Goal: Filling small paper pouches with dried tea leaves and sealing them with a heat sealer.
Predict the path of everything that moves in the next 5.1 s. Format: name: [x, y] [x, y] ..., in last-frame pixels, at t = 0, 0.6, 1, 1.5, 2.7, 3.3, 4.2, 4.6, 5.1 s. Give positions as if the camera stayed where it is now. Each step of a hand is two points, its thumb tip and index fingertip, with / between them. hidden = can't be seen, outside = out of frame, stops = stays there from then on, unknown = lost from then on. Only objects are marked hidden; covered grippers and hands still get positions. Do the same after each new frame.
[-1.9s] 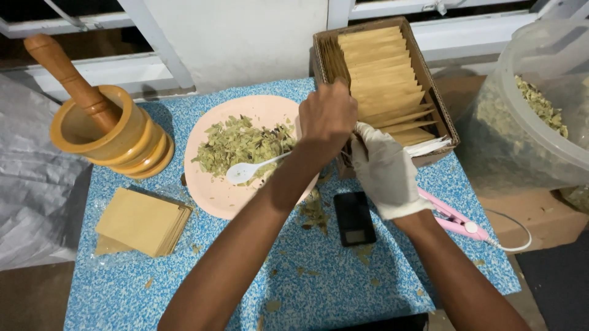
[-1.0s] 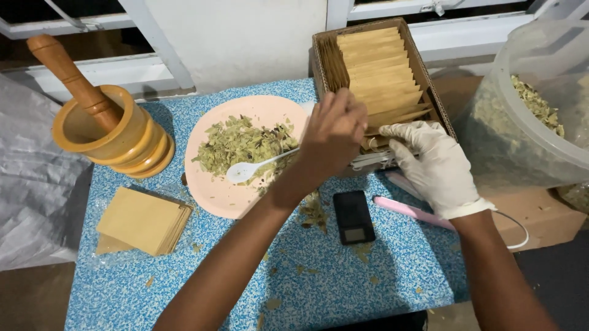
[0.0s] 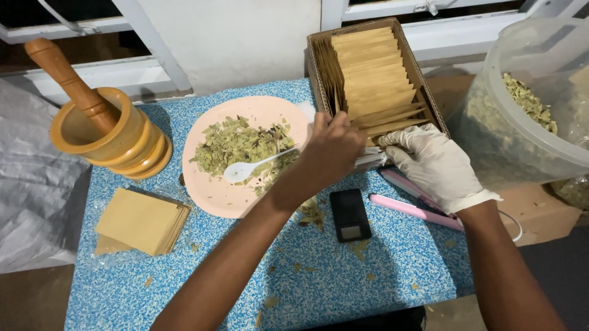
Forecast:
white tea bag: hidden [369, 144] [373, 136] [376, 113] [276, 196] [283, 194] [283, 193] [286, 195] [286, 188]
pink heat sealer: [421, 204] [421, 204] [421, 204] [421, 204] [421, 204] [421, 204] [421, 204] [421, 204] [409, 207]
left hand: [346, 136]/[346, 155] [363, 132]/[361, 139] [369, 132]/[360, 128] [348, 116]/[350, 98] [271, 187]/[268, 172] [265, 182]/[272, 182] [276, 194]/[277, 177] [276, 192]/[277, 189] [270, 190]/[270, 185]
right hand: [388, 148]/[382, 146] [385, 146]/[385, 123] [386, 131]/[388, 127] [398, 107]/[399, 100] [275, 190]/[275, 187] [279, 186]/[279, 177] [265, 193]/[268, 180] [280, 185]/[281, 175] [377, 215]/[407, 169]

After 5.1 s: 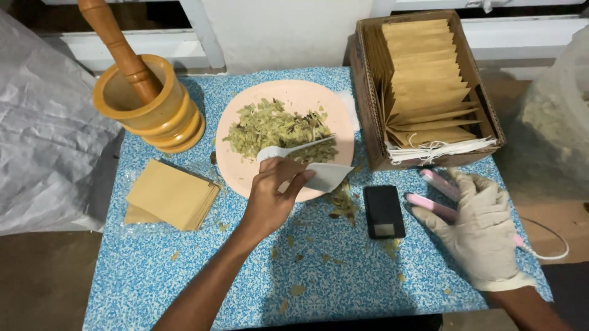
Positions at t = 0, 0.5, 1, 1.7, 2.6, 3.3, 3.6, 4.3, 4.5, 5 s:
white tea bag: [326, 177] [328, 177] [330, 181] [323, 189] [327, 195] stops
pink heat sealer: [455, 209] [451, 216] [376, 189] [350, 175] [356, 183] stops
left hand: [310, 177]/[310, 172] [309, 178]/[309, 171] [316, 182]/[315, 180] [314, 182]/[313, 182] [318, 182]/[320, 180] stops
right hand: [414, 214]/[452, 170] [429, 232]/[441, 193] [359, 211]/[367, 162] [330, 190]/[333, 168] [332, 194]/[344, 180] [336, 192]/[350, 179] stops

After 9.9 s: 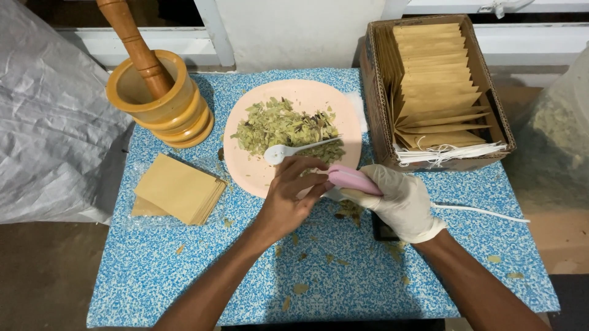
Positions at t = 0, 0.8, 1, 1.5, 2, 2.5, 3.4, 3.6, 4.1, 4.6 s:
white tea bag: [335, 194] [335, 192] [334, 193] [335, 196] [333, 195] [334, 195] [335, 193] [337, 194] [339, 178] [338, 175]
pink heat sealer: [364, 183] [362, 183] [362, 183] [363, 184] [362, 185] [362, 184] [364, 185] [368, 186] [459, 208] [465, 213]
left hand: [329, 183]/[327, 186] [326, 187]/[326, 185] [327, 188]/[326, 186] [333, 184]/[325, 184] [329, 182]/[327, 183] [329, 182]/[327, 182] [331, 184]/[330, 184] [330, 184]/[329, 184] [325, 180]/[326, 173] [324, 179]/[326, 167]
right hand: [340, 193]/[358, 180] [344, 194]/[359, 183] [343, 195]/[358, 184] [343, 194]/[358, 181] [342, 198]/[358, 184] [344, 194]/[359, 183] [347, 196]/[362, 186] [347, 201]/[361, 184] [458, 200]/[444, 178] [414, 230]/[419, 179]

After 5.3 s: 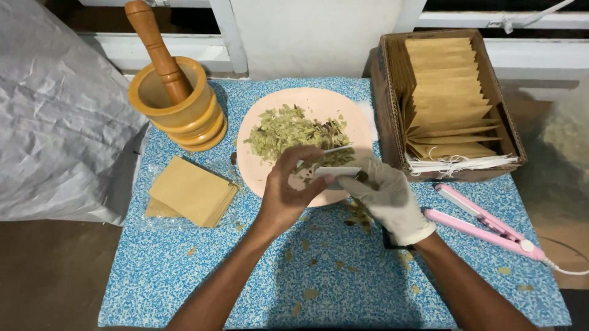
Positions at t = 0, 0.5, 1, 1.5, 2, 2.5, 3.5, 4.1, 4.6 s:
white tea bag: [335, 175] [314, 160] [296, 154] [298, 154] [281, 141] [327, 173] [290, 150] [287, 150] [278, 175]
brown paper pouch: [190, 190] [190, 190] [190, 190] [189, 189] [275, 177] [338, 161] [343, 171] [354, 163] [340, 158]
left hand: [330, 173]/[321, 150] [311, 162]/[309, 157] [293, 152]/[289, 148] [292, 152]/[290, 148] [273, 144]/[270, 140] [321, 170]/[318, 162] [283, 151]/[285, 148] [286, 155]/[288, 152] [301, 161]/[305, 163]
right hand: [337, 182]/[334, 172] [317, 194]/[325, 188] [261, 198]/[265, 197] [258, 195]/[259, 191] [273, 190]/[273, 180] [344, 179]/[350, 165] [369, 164]/[367, 152] [380, 151]/[383, 138] [379, 156]/[386, 135]

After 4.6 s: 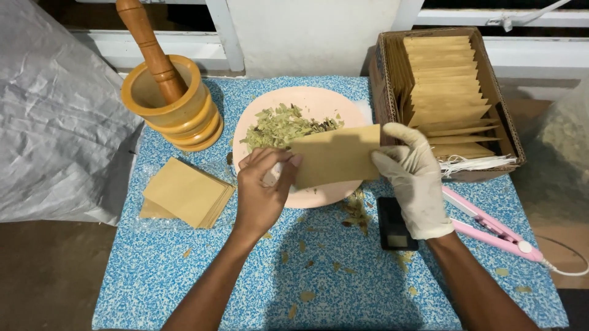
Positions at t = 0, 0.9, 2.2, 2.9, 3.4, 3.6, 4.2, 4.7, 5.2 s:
white tea bag: [272, 175] [312, 176] [301, 165] [301, 167] [294, 163] [291, 161] [288, 162] [289, 159] [276, 148]
brown paper pouch: [335, 156] [338, 180] [333, 176] [332, 180] [334, 172] [322, 166] [316, 160] [323, 151] [327, 150]
left hand: [296, 160]/[300, 162] [331, 183]/[318, 176] [324, 180]/[326, 183] [322, 180]/[324, 183] [326, 183]/[328, 183] [327, 184]/[327, 183] [323, 182]/[324, 180] [299, 166]/[298, 168] [280, 150]/[285, 148]
right hand: [375, 154]/[382, 134] [341, 180]/[345, 183] [327, 183]/[334, 183] [321, 185]/[331, 183] [327, 183]/[333, 173] [337, 182]/[340, 175] [329, 193]/[328, 183] [344, 178]/[351, 175] [353, 167]/[358, 154]

